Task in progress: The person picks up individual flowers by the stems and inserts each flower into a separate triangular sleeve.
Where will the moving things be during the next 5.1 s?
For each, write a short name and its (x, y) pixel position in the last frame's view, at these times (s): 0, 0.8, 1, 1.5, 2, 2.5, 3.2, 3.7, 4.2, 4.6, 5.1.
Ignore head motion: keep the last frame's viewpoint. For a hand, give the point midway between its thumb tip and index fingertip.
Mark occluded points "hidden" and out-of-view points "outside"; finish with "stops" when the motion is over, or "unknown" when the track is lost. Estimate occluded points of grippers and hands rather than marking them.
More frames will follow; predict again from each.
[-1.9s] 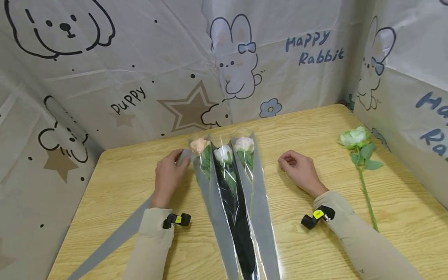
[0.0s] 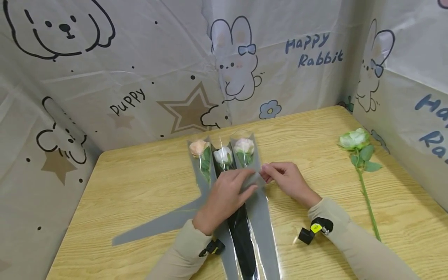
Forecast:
left hand: (251, 178) (250, 173) (250, 171) (250, 173) (250, 173) (251, 174) (250, 172) (248, 171) stops
right hand: (256, 170) (252, 174) (253, 174) (253, 176) (257, 174) (258, 173) (260, 172) (261, 169) (292, 145) (321, 137) (344, 138)

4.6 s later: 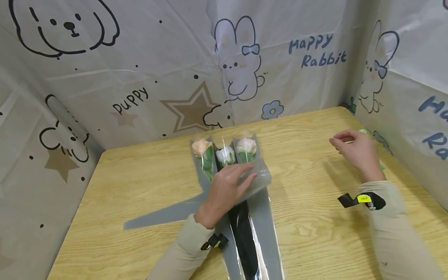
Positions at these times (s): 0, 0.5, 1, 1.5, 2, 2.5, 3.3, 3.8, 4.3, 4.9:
light green rose with stem: (365, 134) (365, 134) (357, 152) (355, 153) (350, 152) (347, 132) (369, 108) (391, 105) (381, 108) (343, 118)
right hand: (324, 138) (347, 139) (351, 149) (347, 158) (345, 152) (339, 133) (356, 113) (378, 106) (365, 108) (330, 119)

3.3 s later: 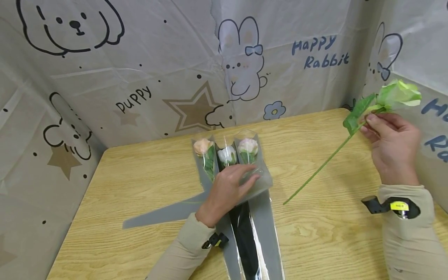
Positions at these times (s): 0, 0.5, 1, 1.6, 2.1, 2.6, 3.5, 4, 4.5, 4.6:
light green rose with stem: (374, 107) (396, 105) (388, 108) hidden hidden (308, 133) (286, 144) (283, 149) (282, 154) (280, 156)
right hand: (358, 115) (380, 107) (368, 110) (333, 120) (318, 124) (301, 134) (281, 145) (277, 148) (273, 151) (270, 153)

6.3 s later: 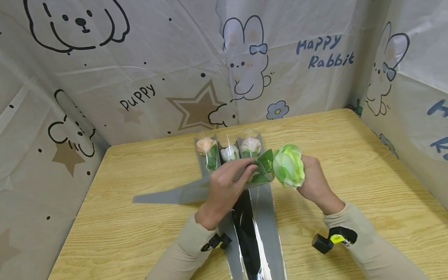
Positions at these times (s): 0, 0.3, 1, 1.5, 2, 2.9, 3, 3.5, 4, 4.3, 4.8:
gray triangular flower sleeve: (201, 189) (197, 188) (194, 189) (196, 191) (202, 192) (197, 204) (197, 204) (197, 205) (194, 203) (192, 205) (185, 206)
light green rose with stem: (277, 166) (277, 164) (276, 165) (278, 166) (280, 164) (275, 165) (275, 165) (275, 165) (274, 165) (273, 162) (269, 158)
left hand: (250, 163) (245, 160) (238, 156) (245, 160) (258, 172) (252, 168) (252, 169) (252, 168) (244, 162) (239, 159) (232, 155)
right hand: (277, 167) (277, 163) (260, 178) (245, 192) (247, 185) (245, 185) (245, 186) (245, 186) (245, 188) (249, 187) (261, 176)

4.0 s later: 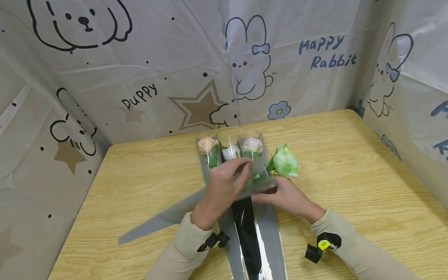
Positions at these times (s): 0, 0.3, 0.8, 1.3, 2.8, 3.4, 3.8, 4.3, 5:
gray triangular flower sleeve: (196, 203) (193, 205) (187, 206) (187, 206) (189, 204) (192, 204) (192, 203) (193, 196) (195, 195)
light green rose with stem: (276, 166) (275, 162) (271, 158) (271, 158) (263, 165) (258, 170) (258, 169) (256, 172) (257, 179)
left hand: (246, 162) (241, 159) (234, 155) (234, 154) (241, 159) (243, 160) (243, 160) (244, 161) (247, 164)
right hand: (246, 188) (250, 187) (263, 177) (289, 140) (277, 153) (270, 159) (271, 158) (267, 162) (261, 169)

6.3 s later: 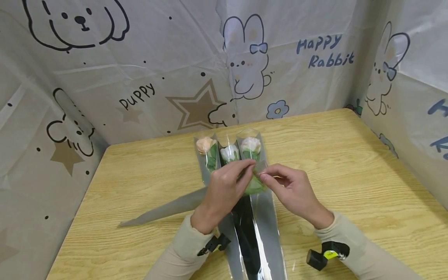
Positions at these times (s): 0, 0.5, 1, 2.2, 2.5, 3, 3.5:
gray triangular flower sleeve: (196, 199) (194, 205) (216, 203) (187, 178) (185, 183) (190, 199) (187, 192)
light green rose with stem: (255, 184) (258, 180) (272, 168) (181, 125) (175, 141) (176, 151) (168, 148)
left hand: (248, 164) (247, 163) (255, 169) (172, 130) (167, 143) (167, 151) (160, 149)
right hand: (256, 176) (266, 168) (281, 153) (304, 136) (302, 138) (292, 146) (288, 149)

